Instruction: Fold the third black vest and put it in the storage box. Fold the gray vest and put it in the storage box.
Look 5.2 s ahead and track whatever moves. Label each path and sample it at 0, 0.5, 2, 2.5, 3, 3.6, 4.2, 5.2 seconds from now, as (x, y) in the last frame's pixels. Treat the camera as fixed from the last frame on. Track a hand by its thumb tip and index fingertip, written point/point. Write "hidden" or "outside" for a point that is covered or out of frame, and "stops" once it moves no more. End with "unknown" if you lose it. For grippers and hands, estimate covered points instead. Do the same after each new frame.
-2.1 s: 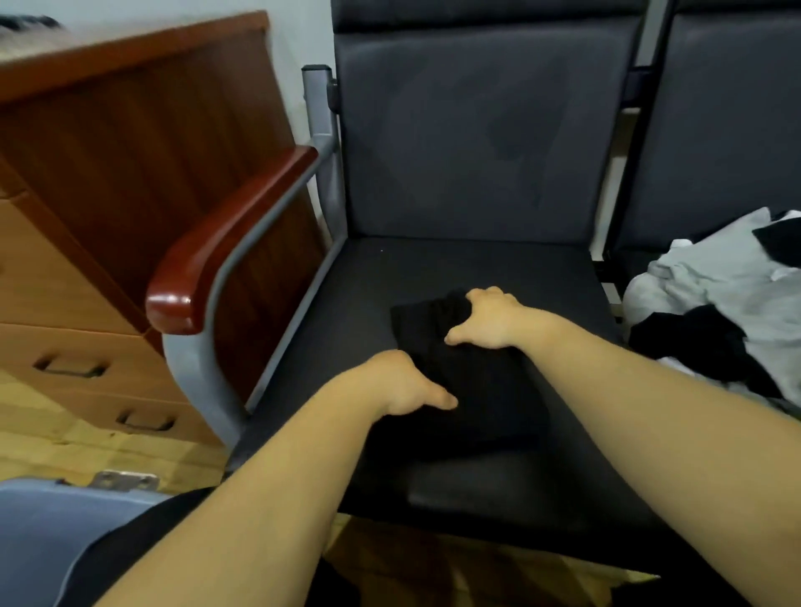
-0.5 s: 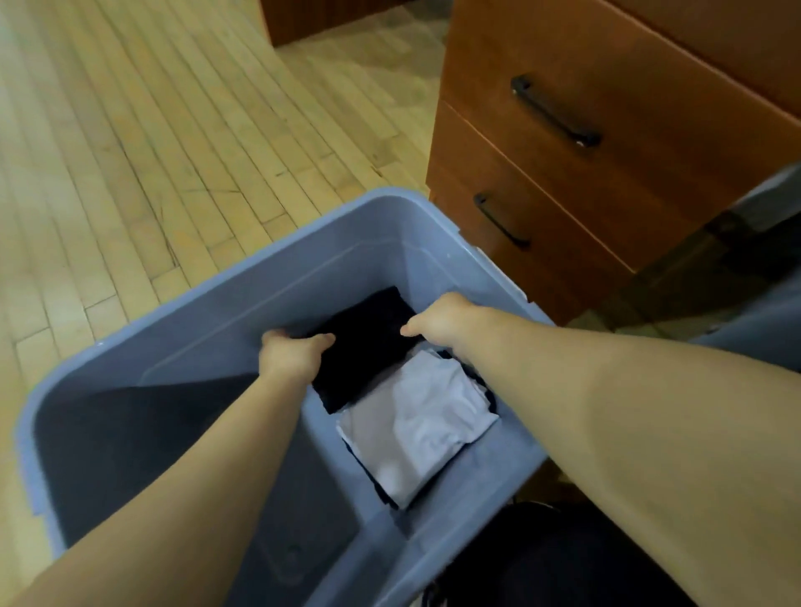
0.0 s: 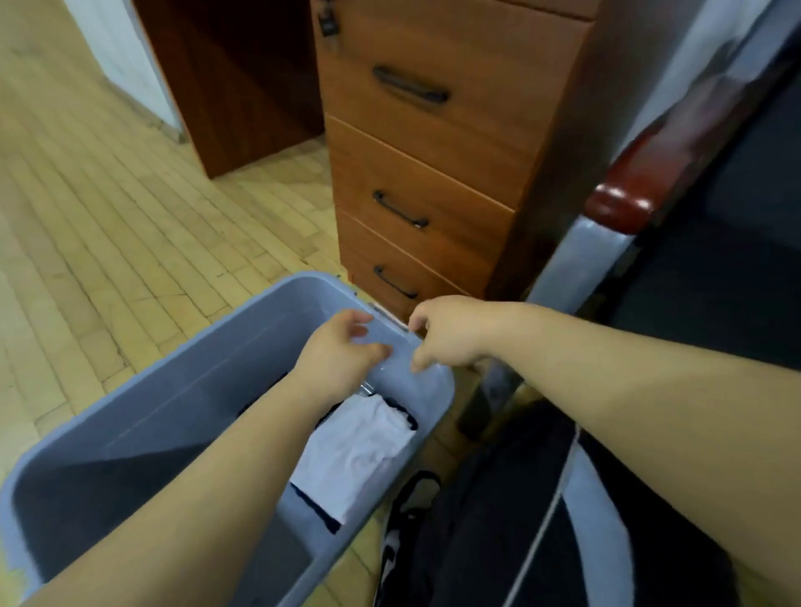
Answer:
left hand: (387, 342)/(370, 314) outside unknown
right hand: (407, 367)/(412, 332) outside outside unknown

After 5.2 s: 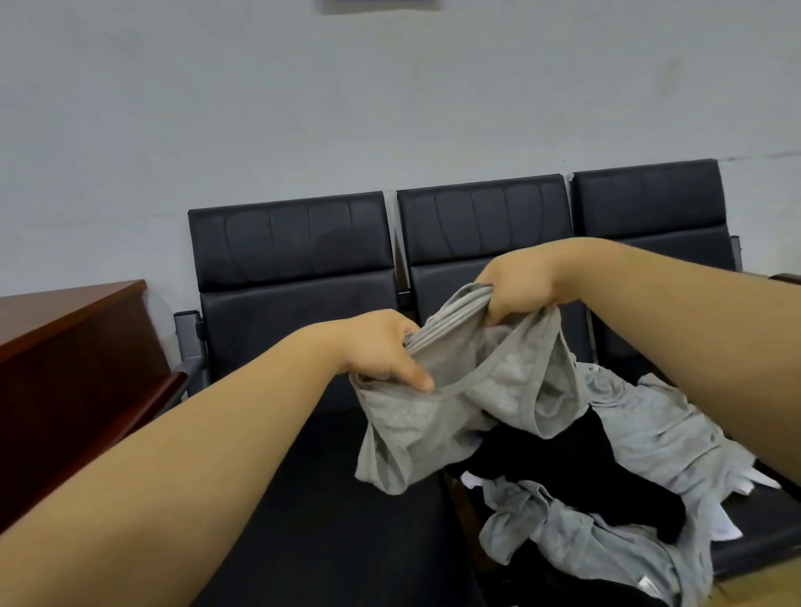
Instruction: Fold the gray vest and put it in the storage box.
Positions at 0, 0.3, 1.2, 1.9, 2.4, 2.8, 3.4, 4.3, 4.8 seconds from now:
gray vest: (463, 394) (476, 391) (378, 390) (278, 431) (279, 426) (285, 433) (278, 411) (285, 433) (278, 356)
left hand: (431, 383)/(431, 369) (407, 326)/(406, 324) (279, 290)/(293, 276) (168, 313)/(161, 316) (156, 290)/(170, 280) (215, 314)/(211, 299) (198, 263)/(209, 265) (202, 393)/(215, 362) (174, 303)/(185, 296)
right hand: (492, 328)/(486, 329) (493, 353)/(485, 337) (407, 284)/(399, 260) (337, 291)/(323, 291) (329, 254)/(311, 241) (341, 337)/(335, 323) (260, 281)/(255, 279) (360, 368)/(342, 348) (345, 267)/(334, 269)

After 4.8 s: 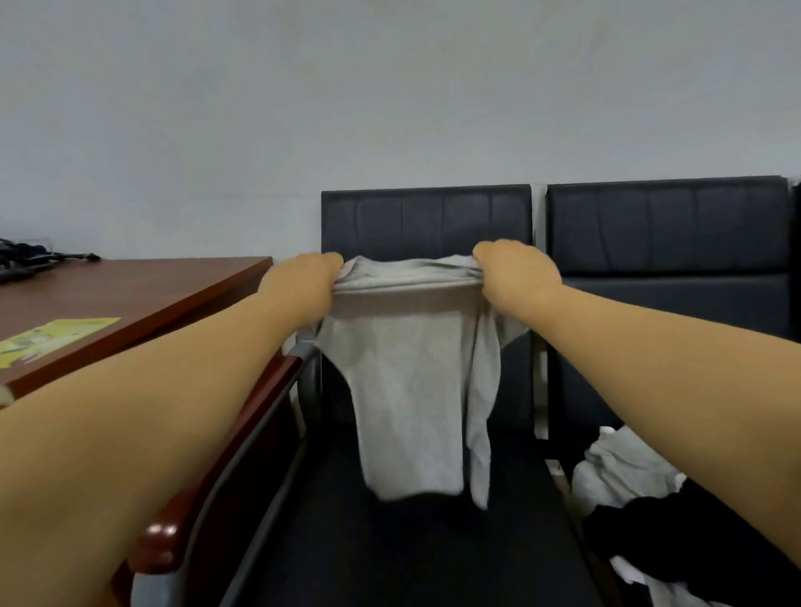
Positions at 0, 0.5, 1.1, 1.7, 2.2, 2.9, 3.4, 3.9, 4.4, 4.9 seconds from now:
gray vest: (416, 369) (435, 470) (450, 563) outside (439, 592) outside outside outside outside outside
left hand: (314, 292)/(326, 286) (368, 555)/(369, 527) outside outside (307, 579)/(303, 580) outside outside outside outside outside
right hand: (505, 274)/(495, 276) (498, 546)/(491, 534) outside outside outside/(418, 586) outside outside outside outside outside

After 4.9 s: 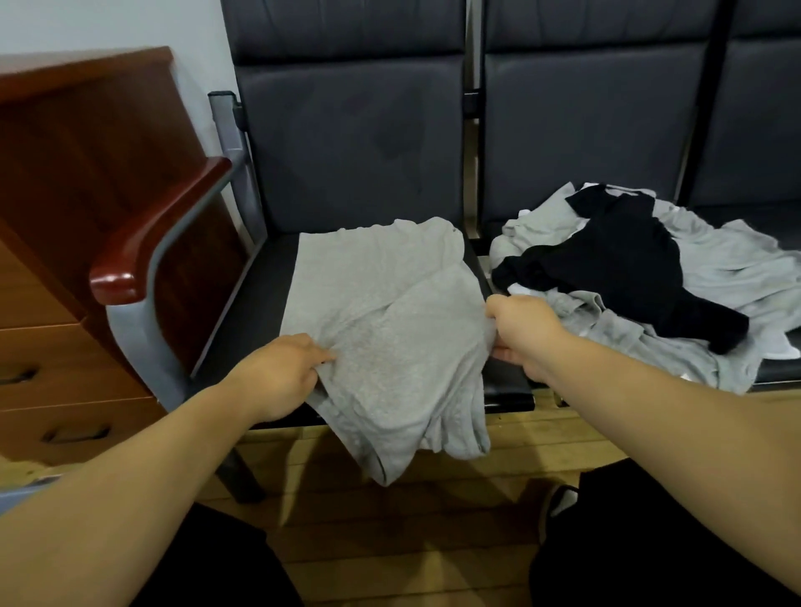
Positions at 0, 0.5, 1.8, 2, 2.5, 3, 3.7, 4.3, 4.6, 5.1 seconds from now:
gray vest: (390, 328) (398, 341) (371, 308) (371, 308) (369, 303) (370, 312) (359, 322) (362, 317) (370, 334) (370, 334)
left hand: (312, 368)/(335, 360) (285, 393)/(293, 389) (338, 256)/(316, 243) (318, 258)/(292, 245) (319, 258)/(295, 245) (319, 258)/(295, 245) (261, 248)/(250, 251) (265, 238)/(253, 232) (302, 283)/(289, 271) (372, 478)/(356, 498)
right hand: (488, 315)/(482, 318) (520, 382)/(524, 392) (390, 247)/(406, 236) (392, 229)/(399, 228) (416, 213)/(418, 216) (435, 218)/(432, 212) (365, 248)/(377, 234) (364, 249)/(378, 234) (368, 289)/(366, 273) (421, 475)/(431, 487)

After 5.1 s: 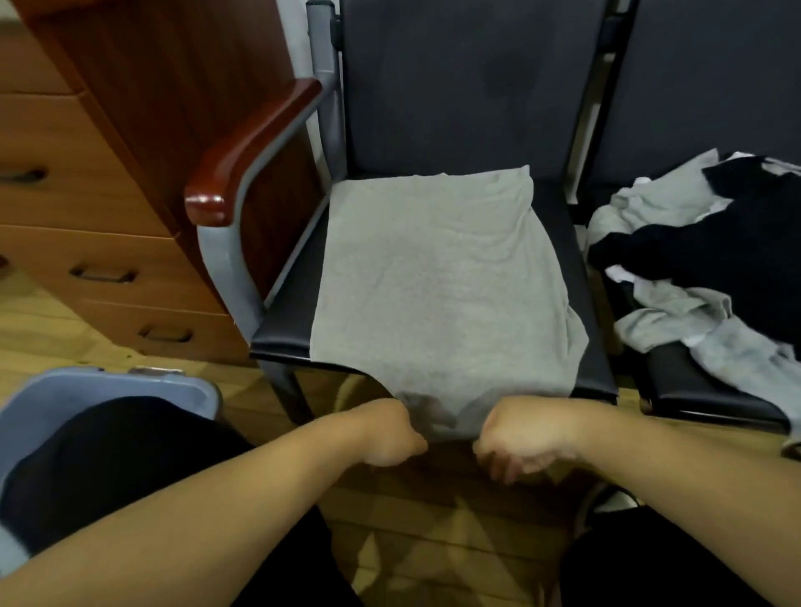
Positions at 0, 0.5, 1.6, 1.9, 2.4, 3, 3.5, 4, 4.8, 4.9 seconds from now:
gray vest: (441, 294) (441, 299) (444, 317) (441, 274) (434, 262) (433, 259) (439, 249) (437, 256) (446, 284) (447, 284)
left hand: (426, 441)/(407, 455) (432, 417)/(422, 408) (388, 365)/(413, 376) (378, 311)/(407, 316) (373, 237)/(388, 247) (402, 229)/(376, 212) (427, 304)/(397, 301) (386, 310)/(371, 322) (365, 366)/(348, 368) (370, 369)/(355, 357)
right hand: (476, 449)/(483, 462) (489, 434)/(502, 413) (534, 397)/(480, 392) (534, 305)/(490, 317) (499, 225)/(476, 239) (478, 241)/(472, 258) (525, 248)/(539, 258) (548, 285)/(549, 291) (579, 346)/(606, 351) (570, 346)/(585, 332)

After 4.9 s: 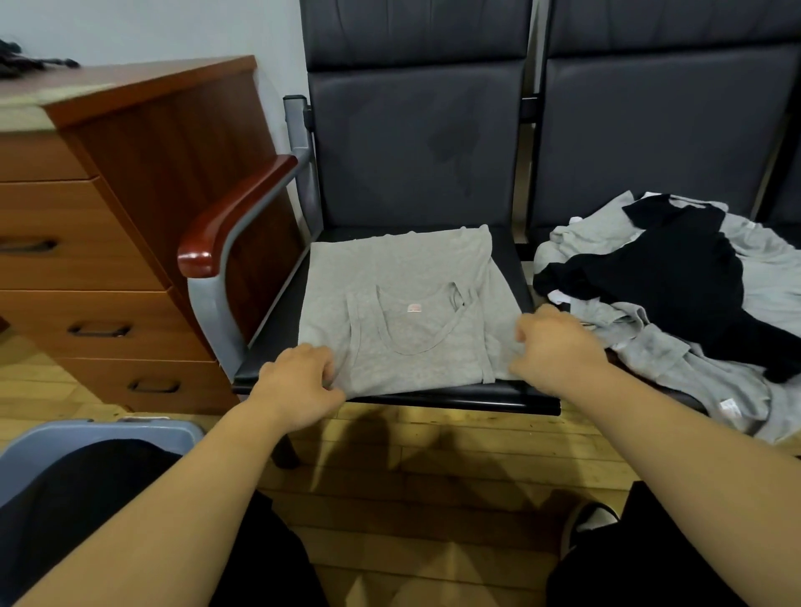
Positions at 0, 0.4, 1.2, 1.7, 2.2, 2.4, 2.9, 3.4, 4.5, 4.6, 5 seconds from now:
gray vest: (411, 315) (409, 313) (397, 290) (402, 289) (403, 283) (404, 284) (398, 286) (396, 286) (398, 284) stops
left hand: (340, 391)/(327, 381) (328, 384)/(351, 360) (310, 295)/(316, 301) (333, 292)/(337, 277) (403, 303)/(393, 280) (406, 307)/(394, 280) (447, 308)/(446, 278) (448, 311)/(444, 283) (449, 312)/(440, 283) (441, 317)/(431, 284) (339, 334)/(361, 310)
right hand: (513, 358)/(525, 344) (491, 377)/(471, 362) (468, 276)/(470, 279) (462, 267)/(471, 266) (496, 287)/(493, 289) (515, 277)/(510, 282) (497, 301)/(494, 297) (510, 270)/(510, 269) (525, 303)/(535, 297) (497, 300)/(506, 283) (469, 320)/(450, 305)

